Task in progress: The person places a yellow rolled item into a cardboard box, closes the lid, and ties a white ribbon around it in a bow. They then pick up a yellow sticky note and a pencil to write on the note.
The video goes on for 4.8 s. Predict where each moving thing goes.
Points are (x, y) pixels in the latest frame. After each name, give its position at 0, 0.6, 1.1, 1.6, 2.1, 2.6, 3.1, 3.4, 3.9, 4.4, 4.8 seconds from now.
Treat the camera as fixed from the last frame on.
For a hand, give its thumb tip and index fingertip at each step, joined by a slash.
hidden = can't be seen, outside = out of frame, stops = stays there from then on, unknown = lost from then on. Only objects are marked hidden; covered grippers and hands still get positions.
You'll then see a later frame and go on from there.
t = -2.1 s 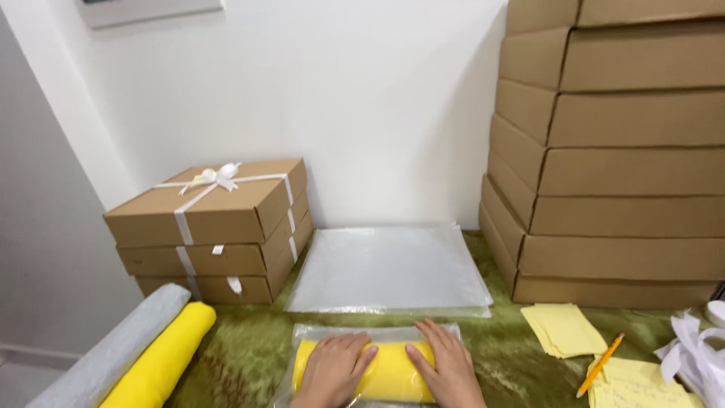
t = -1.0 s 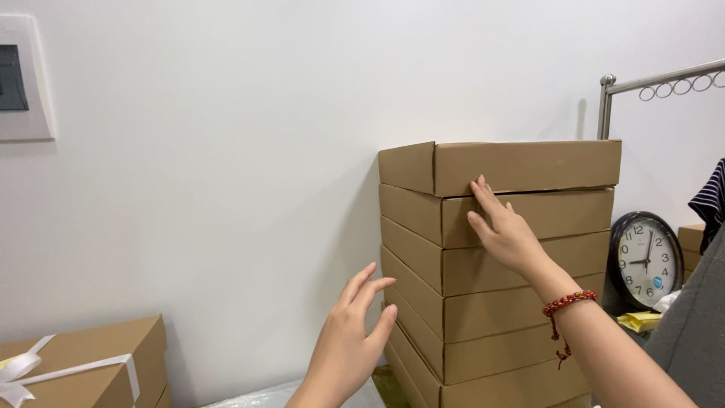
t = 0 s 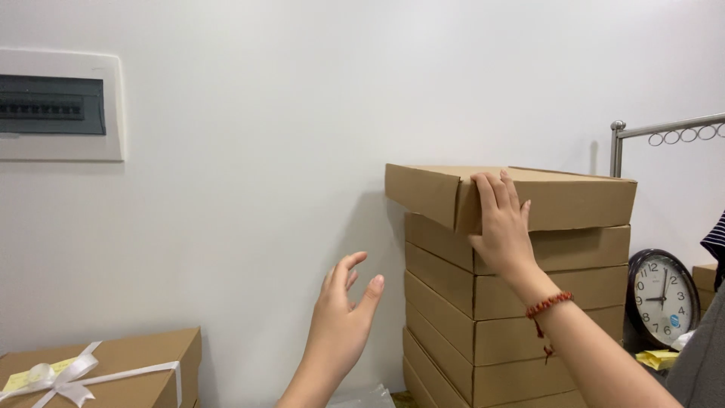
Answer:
brown cardboard box: (510, 195) (395, 335) outside outside outside outside outside outside stops
left hand: (377, 278)/(367, 256) outside outside outside outside outside outside outside outside outside outside
right hand: (478, 236)/(473, 182) outside outside outside (360, 402)/(340, 382) (332, 338)/(325, 290) outside/(358, 372) outside outside outside outside

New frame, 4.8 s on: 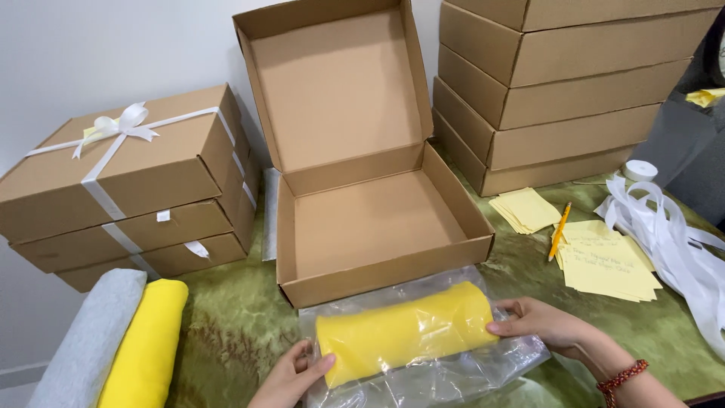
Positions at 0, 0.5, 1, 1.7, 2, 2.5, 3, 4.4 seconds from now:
brown cardboard box: (360, 176) (360, 176) (360, 176) (360, 176) (358, 163) (362, 164) (366, 168) (379, 214)
yellow roll in clear plastic bag: (406, 332) (418, 297) (380, 192) (371, 215) (370, 211) (371, 212) (358, 191) hidden
left hand: (329, 355)/(311, 341) (327, 333)/(318, 307) (318, 205)/(298, 196) (324, 240)/(307, 198) (343, 232)/(343, 207) (345, 226)/(343, 206) (302, 158)/(256, 129) (318, 259)/(336, 226)
right hand: (489, 331)/(474, 312) (518, 294)/(501, 291) (440, 177)/(430, 192) (415, 152)/(424, 133) (406, 135)/(424, 121) (416, 140)/(428, 126) (429, 152)/(434, 144) (496, 229)/(495, 179)

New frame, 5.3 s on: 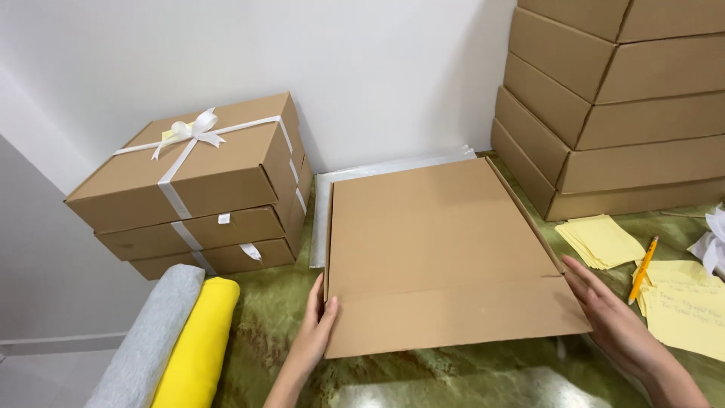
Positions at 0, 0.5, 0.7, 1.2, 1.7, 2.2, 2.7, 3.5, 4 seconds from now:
brown cardboard box: (436, 249) (437, 248) (443, 231) (434, 206) (423, 195) (424, 191) (427, 193) (417, 191) (434, 210)
left hand: (334, 296)/(321, 275) (304, 290)/(305, 264) (300, 276)/(316, 249) (196, 223)/(229, 191) (273, 199)/(258, 166) (271, 198)/(255, 187) (266, 202)/(257, 183) (246, 197)/(265, 159) (256, 225)/(242, 181)
right hand: (584, 293)/(564, 259) (592, 248)/(545, 236) (620, 227)/(562, 214) (622, 204)/(578, 163) (574, 164)/(576, 162) (581, 164)/(577, 161) (580, 165)/(571, 136) (589, 155)/(566, 115) (600, 189)/(596, 128)

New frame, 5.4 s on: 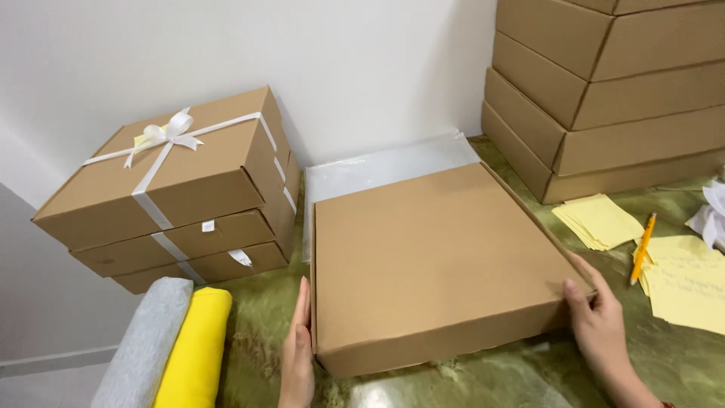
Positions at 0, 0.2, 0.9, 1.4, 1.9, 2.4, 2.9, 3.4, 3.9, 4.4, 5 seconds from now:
white satin ribbon: hidden hidden outside outside outside (616, 286) (544, 313) (411, 335) (352, 404) (474, 372) (470, 348)
left hand: (304, 324)/(304, 281) (333, 313)/(317, 284) (685, 356)/(700, 336) (707, 347)/(710, 341) outside/(721, 289) (589, 240)/(572, 213) (533, 260)/(522, 232) (348, 370)/(323, 264) outside (375, 361)/(384, 335) outside/(461, 397)
right hand: (569, 281)/(572, 257) (547, 291)/(558, 262) outside outside outside (661, 368)/(670, 343) (579, 359)/(586, 313) outside (487, 338)/(487, 359) (471, 308)/(485, 328) (467, 276)/(465, 285)

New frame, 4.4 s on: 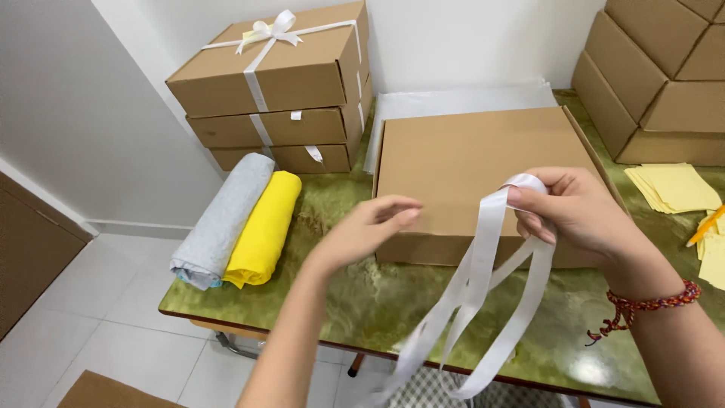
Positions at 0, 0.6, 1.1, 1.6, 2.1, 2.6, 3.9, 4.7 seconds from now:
brown cardboard box: (481, 176) (481, 176) (481, 176) (481, 176) (481, 176) (481, 176) (481, 176) (490, 190)
white satin ribbon: (493, 261) (495, 242) (485, 205) (451, 203) (481, 228) (524, 175) (490, 183) (481, 185)
left hand: (414, 215)/(423, 210) (459, 273)/(476, 277) (386, 245)/(379, 256) (257, 218)/(263, 227) (414, 185)/(432, 176) (465, 178)/(453, 201) (370, 172)/(377, 185) (363, 187)/(368, 197)
right hand: (507, 191)/(515, 211) (511, 164)/(507, 176) (561, 160)/(557, 181) outside/(676, 76) (517, 193)/(536, 215) (592, 169)/(607, 198) (612, 185)/(603, 191) (599, 210)/(595, 210)

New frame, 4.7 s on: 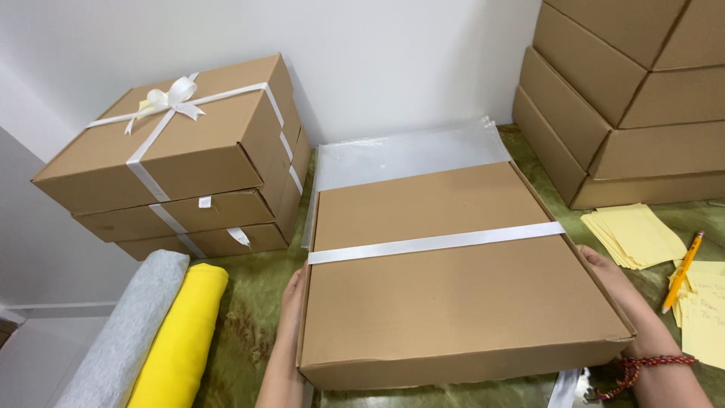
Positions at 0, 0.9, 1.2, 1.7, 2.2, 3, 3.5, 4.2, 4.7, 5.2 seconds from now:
brown cardboard box: (447, 266) (477, 250) (474, 198) (446, 164) (434, 150) stops
white satin ribbon: (439, 243) (446, 197) (569, 271) (549, 268) (512, 223) (472, 204) (431, 216) stops
left hand: (307, 265)/(316, 273) (304, 266)/(311, 255) (303, 256)/(305, 243) (281, 224)/(293, 221) (305, 216)/(308, 209) (388, 214)/(387, 208) (430, 207)/(425, 199) (433, 210)/(439, 211) (433, 211)/(438, 210) (436, 208)/(431, 213)
right hand: (566, 260)/(562, 260) (599, 237)/(593, 227) (592, 200)/(595, 198) (585, 168)/(582, 176) (536, 178)/(529, 180) (476, 200)/(479, 202) (437, 217)/(440, 218) (432, 233)/(430, 244) (437, 230)/(445, 219) (449, 231)/(438, 220)

